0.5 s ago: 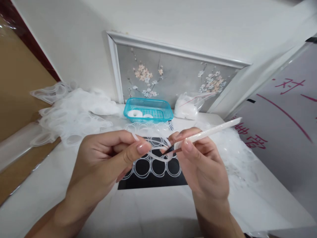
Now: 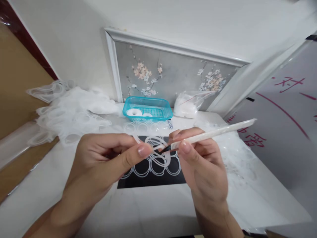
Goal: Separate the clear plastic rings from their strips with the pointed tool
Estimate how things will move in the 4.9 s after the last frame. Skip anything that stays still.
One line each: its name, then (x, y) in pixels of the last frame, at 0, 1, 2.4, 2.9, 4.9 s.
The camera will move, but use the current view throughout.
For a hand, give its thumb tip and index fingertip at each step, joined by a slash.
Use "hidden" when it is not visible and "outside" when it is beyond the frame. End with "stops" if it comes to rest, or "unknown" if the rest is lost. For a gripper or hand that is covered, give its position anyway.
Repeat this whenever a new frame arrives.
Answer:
white craft knife with black pointed blade: (207, 136) (197, 139) (247, 165) (240, 155) (204, 159)
clear plastic ring: (158, 152) (147, 151) (159, 140) (158, 141) (158, 150)
left hand: (150, 143)/(146, 162) (148, 134)/(146, 153) (143, 165)/(135, 181) (136, 162)/(140, 178) (150, 139)/(145, 156)
right hand: (181, 142)/(179, 143) (162, 154)/(158, 151) (262, 163)/(228, 163) (261, 146)/(245, 151) (198, 181)/(190, 182)

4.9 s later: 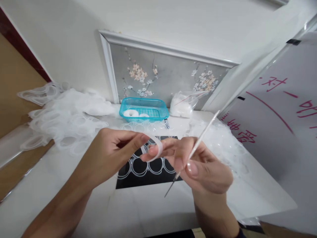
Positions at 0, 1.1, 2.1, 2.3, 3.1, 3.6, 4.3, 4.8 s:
white craft knife with black pointed blade: (194, 151) (186, 150) (182, 150) (184, 148) (174, 152) (168, 157) (167, 153) (169, 146)
clear plastic ring: (155, 147) (144, 144) (130, 143) (132, 139) (128, 112) hidden hidden hidden
left hand: (147, 137)/(143, 154) (151, 134)/(152, 127) (138, 123)/(149, 126) (138, 122)/(145, 121) (133, 111)/(131, 110) (132, 115)/(130, 112) (133, 115)/(132, 113) (130, 117)/(130, 115)
right hand: (189, 169)/(182, 171) (167, 174)/(158, 174) (152, 180)/(146, 184) (150, 175)/(145, 180) (162, 154)/(159, 156) (159, 159)/(155, 161) (159, 156)/(155, 159) (159, 149)/(156, 152)

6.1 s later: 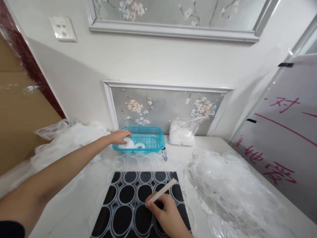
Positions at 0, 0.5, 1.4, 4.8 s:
left hand: (125, 142)/(130, 139) (132, 145)/(133, 142) (127, 143)/(131, 142) (123, 143)/(126, 144)

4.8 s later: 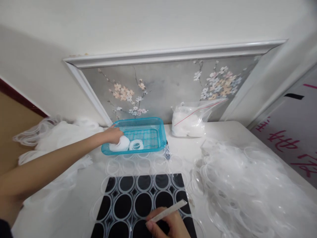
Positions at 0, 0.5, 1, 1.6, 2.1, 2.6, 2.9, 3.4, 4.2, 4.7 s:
left hand: (116, 141)/(120, 140) (116, 141)/(123, 139) (109, 154)/(114, 145) (108, 155)/(115, 154) (118, 145)/(120, 148) (112, 148)/(115, 152) (109, 140)/(116, 146) (124, 144)/(125, 140) stops

